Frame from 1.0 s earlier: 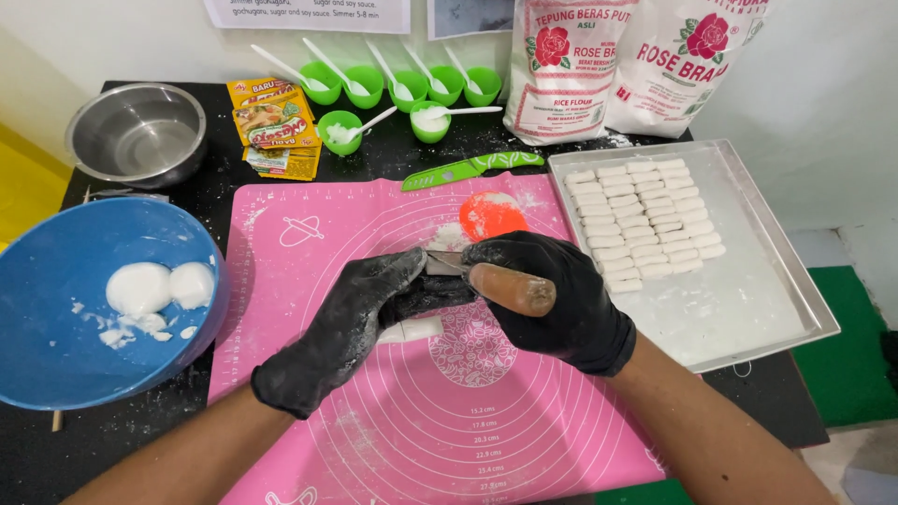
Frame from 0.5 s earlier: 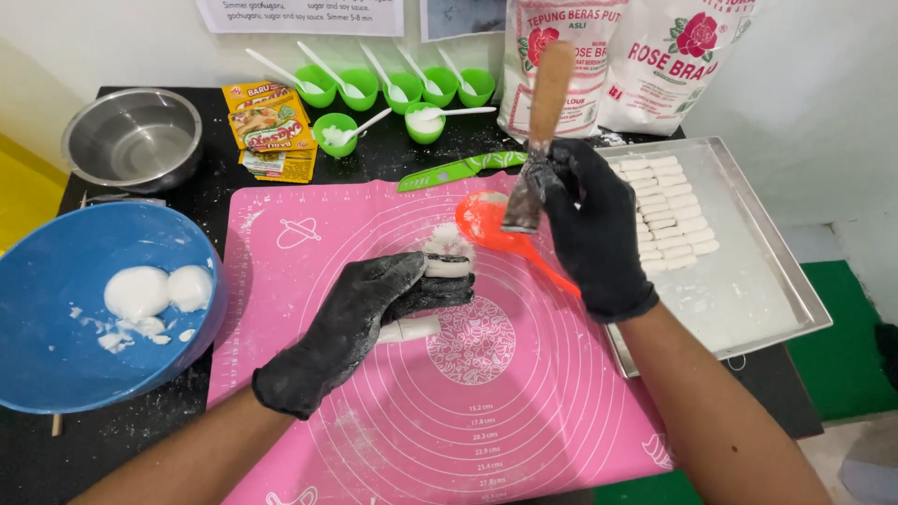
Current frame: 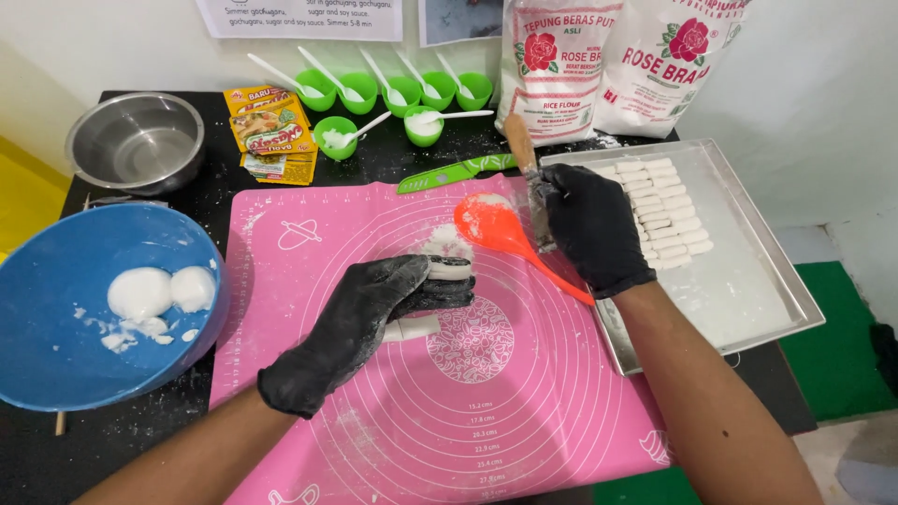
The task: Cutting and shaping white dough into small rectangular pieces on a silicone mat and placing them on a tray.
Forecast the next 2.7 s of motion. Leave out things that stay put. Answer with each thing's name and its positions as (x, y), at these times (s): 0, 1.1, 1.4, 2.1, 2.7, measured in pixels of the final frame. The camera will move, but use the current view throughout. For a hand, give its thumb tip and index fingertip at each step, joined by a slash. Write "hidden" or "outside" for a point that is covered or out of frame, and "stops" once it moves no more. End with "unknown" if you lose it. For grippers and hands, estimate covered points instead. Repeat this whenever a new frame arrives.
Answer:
small white dough piece: (449, 269) (447, 249) (454, 252) (465, 259) (467, 264)
left hand: (437, 266)/(464, 281) (434, 254)/(461, 251) (430, 250)/(458, 246) (417, 258)/(460, 251) (422, 262)/(472, 253)
right hand: (549, 189)/(542, 178) (459, 260)/(462, 233) (447, 271)/(449, 236) (450, 276)/(451, 236) (459, 283)/(448, 245)

